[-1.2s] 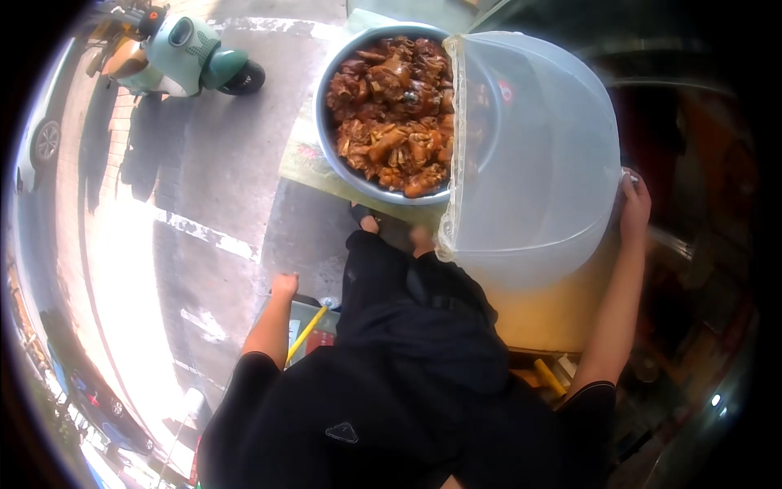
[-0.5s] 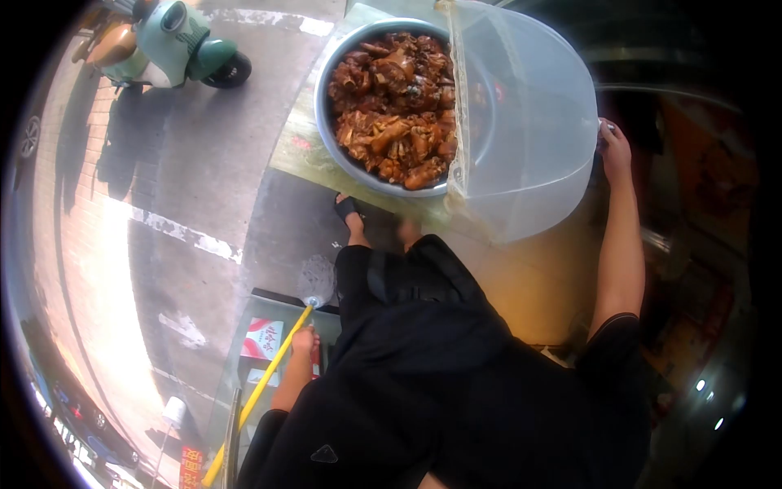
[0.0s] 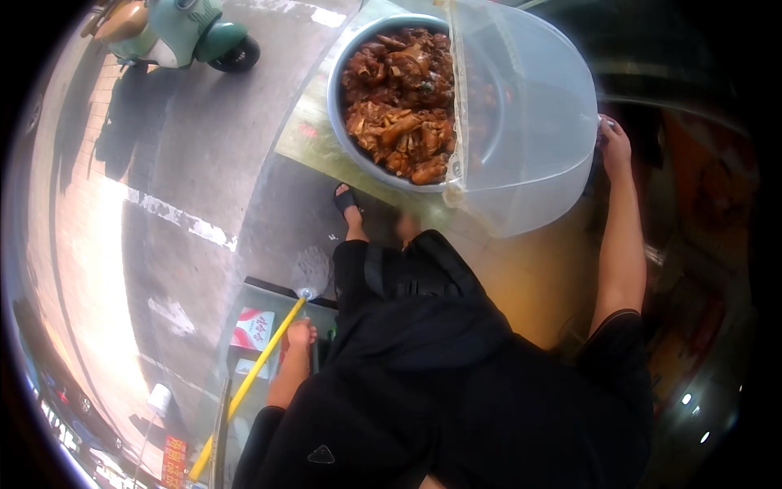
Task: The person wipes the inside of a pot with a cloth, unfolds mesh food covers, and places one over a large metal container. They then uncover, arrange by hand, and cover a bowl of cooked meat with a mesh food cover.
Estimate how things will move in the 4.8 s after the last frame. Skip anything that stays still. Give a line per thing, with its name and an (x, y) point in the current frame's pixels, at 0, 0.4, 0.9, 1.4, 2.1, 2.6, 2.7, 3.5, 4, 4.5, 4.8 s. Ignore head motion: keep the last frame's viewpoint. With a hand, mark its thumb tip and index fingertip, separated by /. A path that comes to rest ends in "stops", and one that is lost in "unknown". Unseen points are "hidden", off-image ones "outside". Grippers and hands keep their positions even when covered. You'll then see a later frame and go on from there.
white mesh food cover: (519, 120) (453, 108) (418, 105) (414, 101) (425, 101) (425, 101) (425, 101) (425, 101) hidden hidden hidden
left hand: (308, 319)/(312, 323) (309, 317)/(314, 321) (306, 317)/(311, 321) (296, 306)/(301, 311) (282, 254)/(282, 262) (424, 235)/(414, 239) (476, 257)/(466, 260) (627, 294)/(625, 303) (604, 273)/(602, 271) (601, 285)/(599, 281) (623, 288)/(621, 287)
right hand: (602, 121)/(596, 117) (549, 85)/(548, 86) (476, 85)/(482, 83) (465, 86)/(471, 81) (493, 300)/(494, 303) (494, 308)/(491, 305) (499, 312)/(496, 310) (510, 355)/(508, 359) (537, 351)/(536, 349) (573, 356)/(572, 356) (584, 345)/(583, 344)

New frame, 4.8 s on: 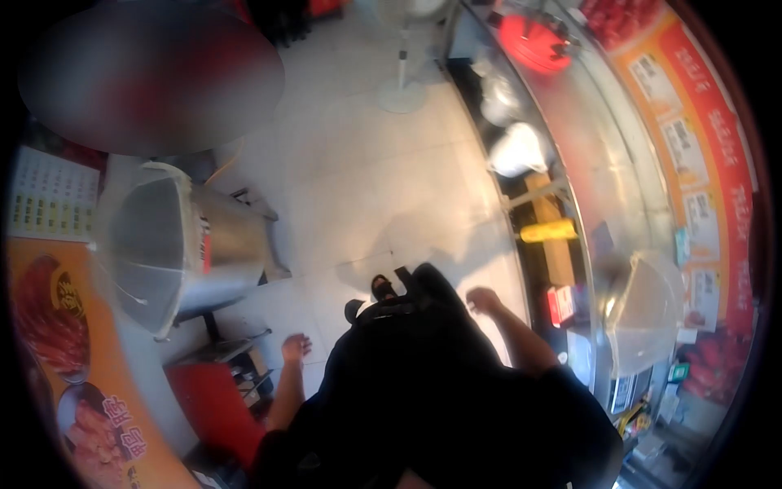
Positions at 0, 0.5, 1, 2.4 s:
left hand: (303, 337)/(305, 336) (279, 234)/(282, 236) (240, 112)/(240, 114) outside
right hand: (470, 298)/(468, 299) (434, 190)/(434, 191) (321, 26)/(322, 29) outside

